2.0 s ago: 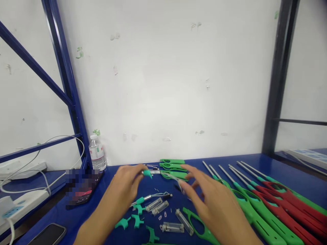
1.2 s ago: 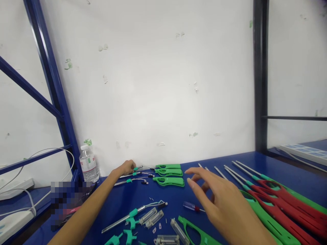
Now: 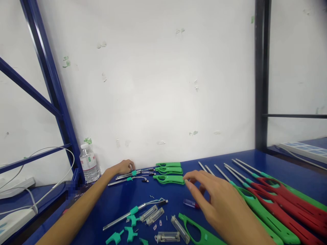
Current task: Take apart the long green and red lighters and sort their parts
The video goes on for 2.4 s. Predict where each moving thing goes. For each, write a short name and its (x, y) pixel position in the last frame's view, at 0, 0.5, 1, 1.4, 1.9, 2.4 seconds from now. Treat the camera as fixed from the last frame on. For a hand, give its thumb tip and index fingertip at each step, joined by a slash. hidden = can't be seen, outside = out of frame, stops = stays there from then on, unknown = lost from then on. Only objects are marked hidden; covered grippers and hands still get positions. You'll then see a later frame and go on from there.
metal nozzle tube with teal collar and wires: (134, 210) (134, 210) (134, 210) (135, 210) (131, 188) (133, 181)
left hand: (136, 172)/(135, 170) (132, 178)/(132, 172) (135, 193)/(133, 188) (143, 212)/(141, 207) (138, 192)/(135, 188) (135, 185)/(133, 179)

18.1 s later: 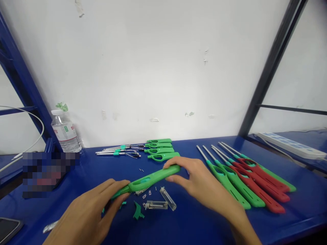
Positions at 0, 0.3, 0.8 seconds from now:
right hand: (167, 177)/(163, 172) (161, 180)/(157, 170) (163, 182)/(157, 171)

